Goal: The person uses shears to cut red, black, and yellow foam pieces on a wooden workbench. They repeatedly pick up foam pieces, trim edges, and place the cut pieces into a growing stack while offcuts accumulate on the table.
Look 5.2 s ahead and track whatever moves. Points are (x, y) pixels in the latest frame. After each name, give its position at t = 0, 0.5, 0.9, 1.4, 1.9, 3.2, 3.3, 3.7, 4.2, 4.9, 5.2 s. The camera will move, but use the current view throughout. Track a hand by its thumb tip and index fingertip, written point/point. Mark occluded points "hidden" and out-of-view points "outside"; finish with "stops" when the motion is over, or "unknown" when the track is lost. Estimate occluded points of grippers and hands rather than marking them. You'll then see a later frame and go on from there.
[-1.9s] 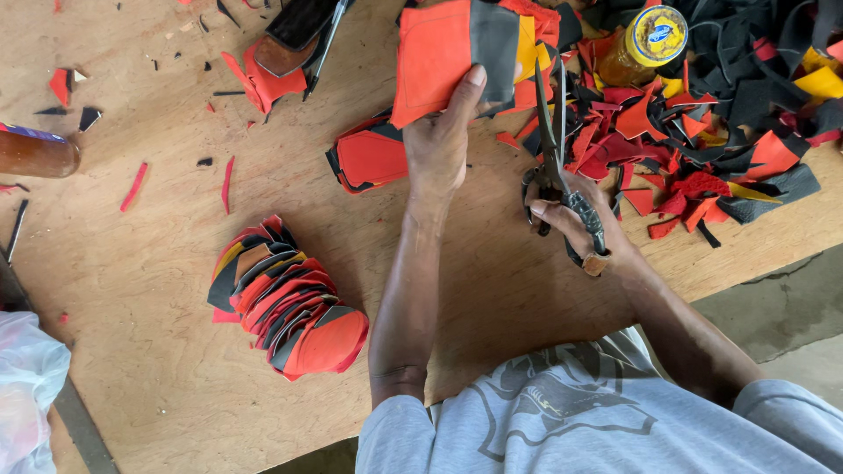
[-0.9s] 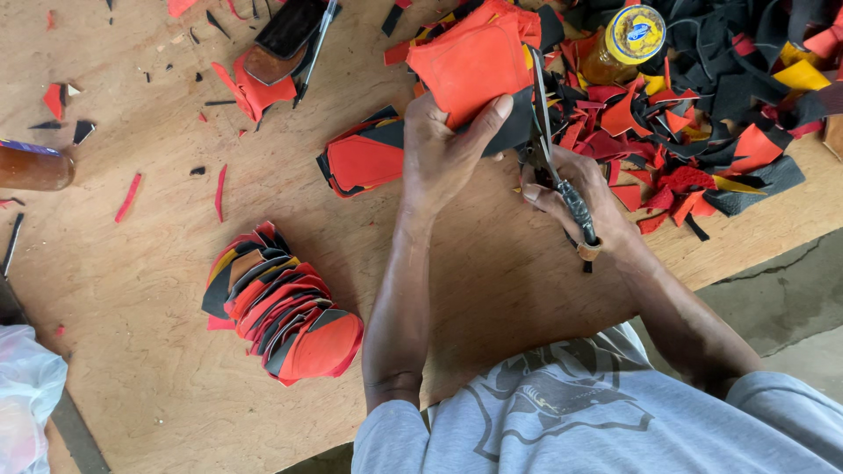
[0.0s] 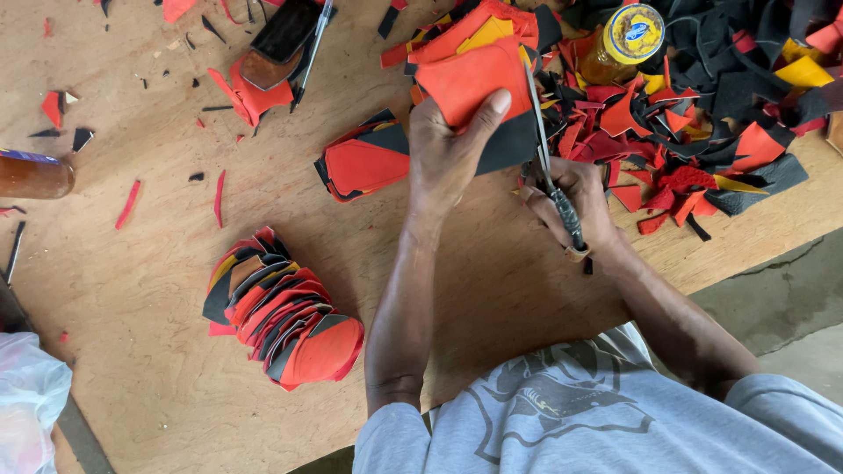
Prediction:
large metal shears: (544, 161) (553, 159) (553, 160) (571, 170) (594, 153) (538, 167) (538, 166) (558, 135) (562, 129) (556, 168) (558, 170)
red foam piece with straight black band: (479, 95) (492, 109) (501, 134) (510, 152) (506, 123) (442, 76) (443, 77) (489, 92) (498, 96) (481, 82) (486, 85)
left hand: (507, 94)/(505, 93) (514, 103)/(516, 91) (522, 118)/(521, 107) (535, 143)/(528, 125) (495, 118)/(486, 89) (478, 93)/(462, 71) (477, 91)/(462, 71) (520, 104)/(505, 80) (530, 111)/(510, 88) (510, 102)/(506, 98) (511, 113)/(506, 109)
right hand: (535, 193)/(531, 196) (540, 189)/(546, 200) (533, 192)/(528, 189) (558, 203)/(570, 205) (571, 178)/(577, 192) (520, 199)/(523, 195) (521, 196)/(523, 194) (529, 169)/(526, 167) (541, 166)/(535, 158) (537, 199)/(541, 197) (539, 204)/(546, 198)

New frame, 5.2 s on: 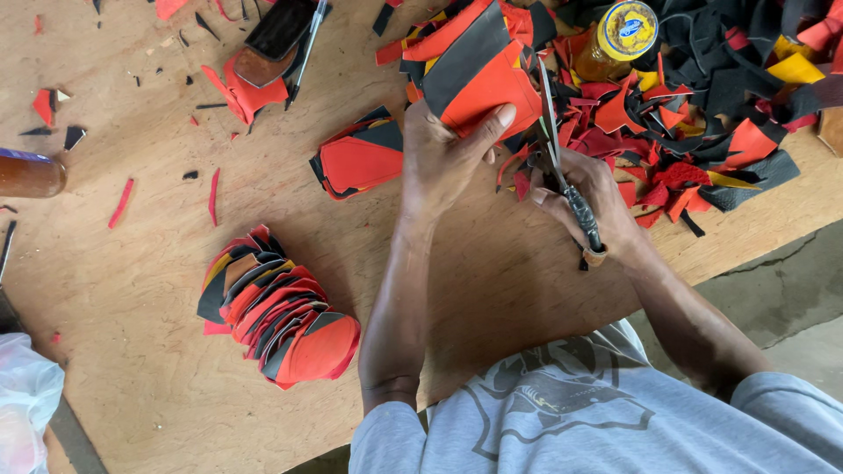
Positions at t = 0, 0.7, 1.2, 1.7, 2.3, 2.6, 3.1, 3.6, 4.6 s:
large metal shears: (555, 165) (550, 171) (551, 166) (552, 160) (545, 160) (566, 160) (588, 165) (563, 156) (602, 151)
red foam piece with straight black band: (482, 79) (479, 86) (472, 81) (501, 105) (500, 111) (526, 136) (547, 151) (397, 149) (367, 170)
yellow and black foam piece: (493, 38) (493, 38) (493, 38) (493, 38) (493, 38) (493, 38) (493, 38) (493, 38) (501, 61)
left hand: (508, 107)/(503, 103) (504, 101)/(502, 85) (496, 96)/(493, 70) (522, 123)/(521, 112) (513, 107)/(514, 90) (540, 120)/(533, 100) (563, 147)/(551, 109) (379, 127)/(351, 115) (519, 100)/outside
right hand: (536, 199)/(543, 193) (542, 202)/(543, 204) (533, 203)/(536, 191) (532, 186)/(526, 184) (532, 191)/(534, 192) (544, 189)/(540, 179) (562, 194)/(566, 207) (537, 187)/(545, 199) (574, 181)/(580, 193)

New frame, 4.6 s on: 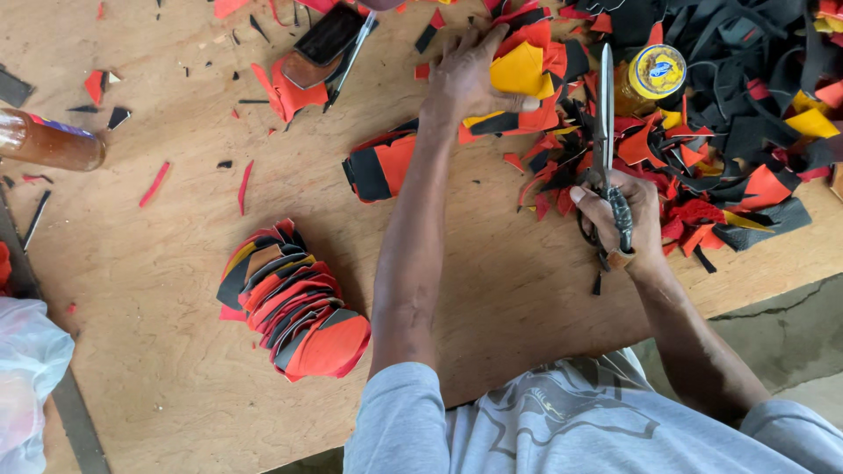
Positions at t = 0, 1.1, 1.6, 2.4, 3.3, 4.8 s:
large metal shears: (605, 165) (599, 156) (588, 172) (590, 155) (571, 168) (560, 172)
yellow and black foam piece: (519, 72) (523, 137) (516, 87) (532, 82) (537, 129) (500, 73)
left hand: (531, 118)/(500, 18) (501, 151)/(510, 125) (501, 105)/(481, 69) (519, 129)/(505, 89) (536, 131)/(536, 114) (500, 101)/(496, 88)
right hand: (577, 190)/(582, 202) (572, 180)/(585, 194) (559, 196)/(567, 207) (559, 177)/(564, 184) (542, 203)/(541, 176) (537, 198)/(537, 201)

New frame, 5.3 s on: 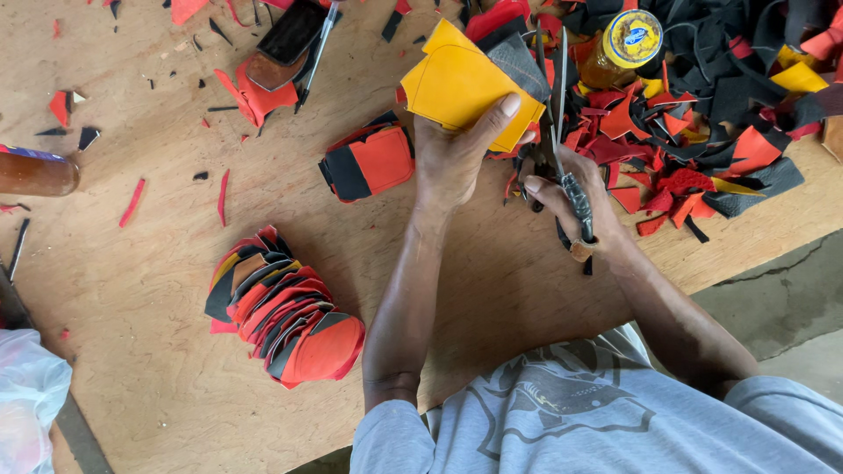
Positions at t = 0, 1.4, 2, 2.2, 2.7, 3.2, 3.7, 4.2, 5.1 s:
large metal shears: (555, 154) (550, 172) (557, 172) (557, 174) (566, 156) (562, 162) (567, 160) (566, 172) (556, 201)
yellow and black foam piece: (477, 84) (480, 89) (500, 106) (498, 102) (525, 131) (512, 132) (511, 145) (508, 155) (491, 175)
left hand: (509, 102)/(499, 81) (507, 99)/(508, 92) (527, 118)/(529, 107) (522, 110)/(526, 92) (542, 132)/(539, 100) (528, 118)/(529, 96) (529, 137)/(526, 115) (528, 150)/(517, 130) (505, 141)/(501, 133)
right hand: (526, 182)/(533, 182) (540, 206)/(544, 208) (549, 204)/(551, 212) (547, 202)/(551, 216) (547, 190)/(537, 172) (551, 190)/(551, 202) (552, 192)/(560, 190) (562, 203)/(572, 201) (555, 231)/(569, 228)

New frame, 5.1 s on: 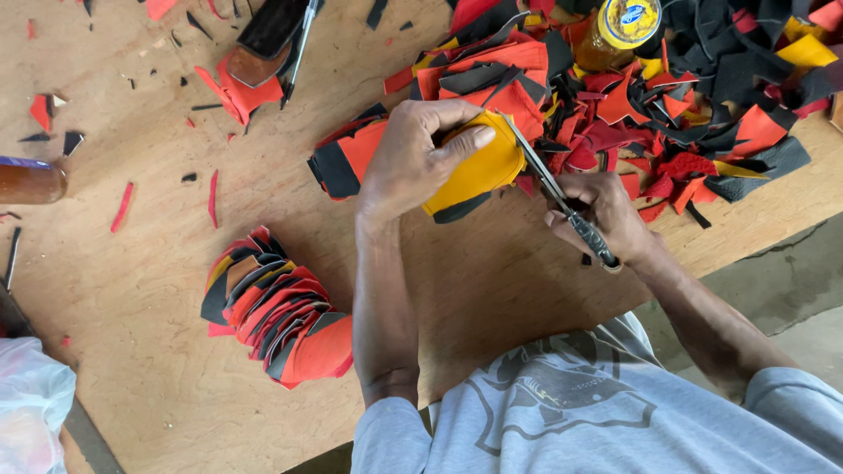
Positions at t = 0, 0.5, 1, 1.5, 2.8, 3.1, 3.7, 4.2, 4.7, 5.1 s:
large metal shears: (551, 187) (563, 187) (595, 184) (579, 160) (592, 130) (609, 126) (534, 149) (527, 148) (530, 149) (530, 157)
yellow and black foam piece: (477, 163) (498, 169) (542, 166) (414, 155) (347, 160) stops
red foam piece with diagonal black part: (494, 105) (494, 105) (494, 105) (494, 105) (489, 130) (481, 109) (424, 78) (428, 96) stops
left hand: (493, 127)/(490, 118) (524, 142)/(512, 135) (577, 141)/(562, 132) (422, 141)/(430, 115) (471, 145)/(466, 123) (477, 121)/(469, 102) (477, 87)/(474, 80) (487, 93)/(467, 75) (488, 96)/(470, 81) (492, 92)/(473, 72)
right hand: (550, 218)/(565, 214) (562, 217)/(567, 216) (582, 216)/(589, 228) (558, 194)/(574, 205) (570, 160)/(581, 176) (579, 157)/(585, 169) (508, 187)/(510, 185) (504, 186)/(511, 185) (516, 182)/(522, 188) (523, 190)/(526, 196)

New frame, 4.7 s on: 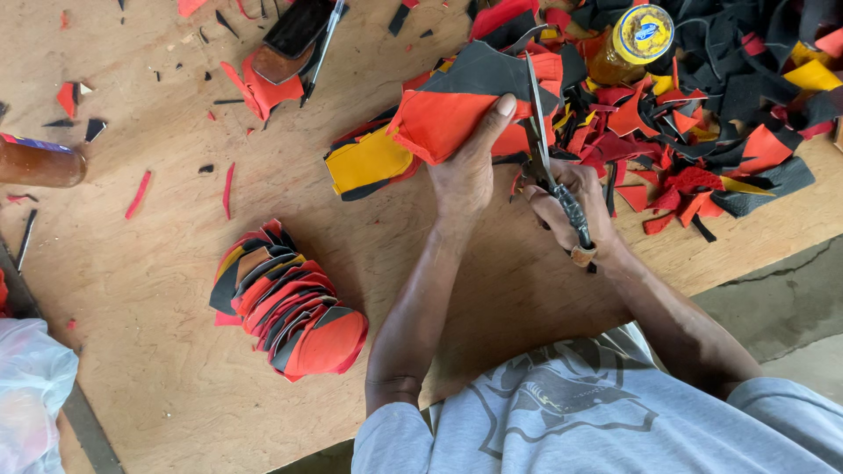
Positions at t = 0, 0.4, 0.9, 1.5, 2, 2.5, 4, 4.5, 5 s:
large metal shears: (543, 161) (543, 168) (567, 164) (569, 171) (560, 167) (560, 173) (568, 155) (566, 166) (563, 175)
red foam piece with diagonal black part: (461, 101) (462, 104) (497, 112) (495, 89) (506, 88) (507, 87) (534, 125) (512, 115) (508, 139)
left hand: (506, 107)/(490, 93) (510, 104)/(493, 84) (542, 124)/(530, 108) (519, 114)/(511, 94) (527, 115)/(524, 104) (529, 120)/(521, 101) (546, 139)/(535, 94) (514, 117)/(511, 88) (513, 134)/(515, 119)
right hand: (528, 192)/(534, 198) (535, 201)/(537, 206) (551, 193)/(552, 201) (549, 208)/(555, 206) (542, 203)/(542, 187) (554, 206)/(553, 207) (556, 193)/(550, 182) (560, 202)/(569, 195) (551, 217)/(562, 207)

